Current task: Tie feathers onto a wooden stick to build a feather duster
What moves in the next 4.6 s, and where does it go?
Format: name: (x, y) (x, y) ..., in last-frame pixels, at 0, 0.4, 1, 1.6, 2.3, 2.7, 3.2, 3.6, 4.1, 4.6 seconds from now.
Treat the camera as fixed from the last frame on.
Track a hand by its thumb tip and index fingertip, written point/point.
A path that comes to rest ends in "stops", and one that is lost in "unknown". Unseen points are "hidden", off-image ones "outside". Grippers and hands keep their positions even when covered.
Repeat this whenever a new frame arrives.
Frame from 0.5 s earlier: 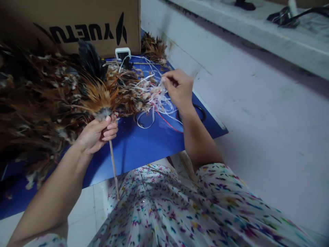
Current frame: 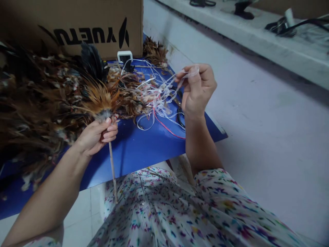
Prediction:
tangled white plastic string: (161, 100) (154, 110) (156, 110) (155, 108) (153, 115) (157, 113) (154, 111) (151, 109) (132, 113) (135, 114)
right hand: (192, 68)/(184, 72) (141, 135)/(132, 132) (166, 95)/(163, 94) (159, 90)/(158, 93) (160, 115)/(157, 115) (169, 108)/(162, 108) unknown

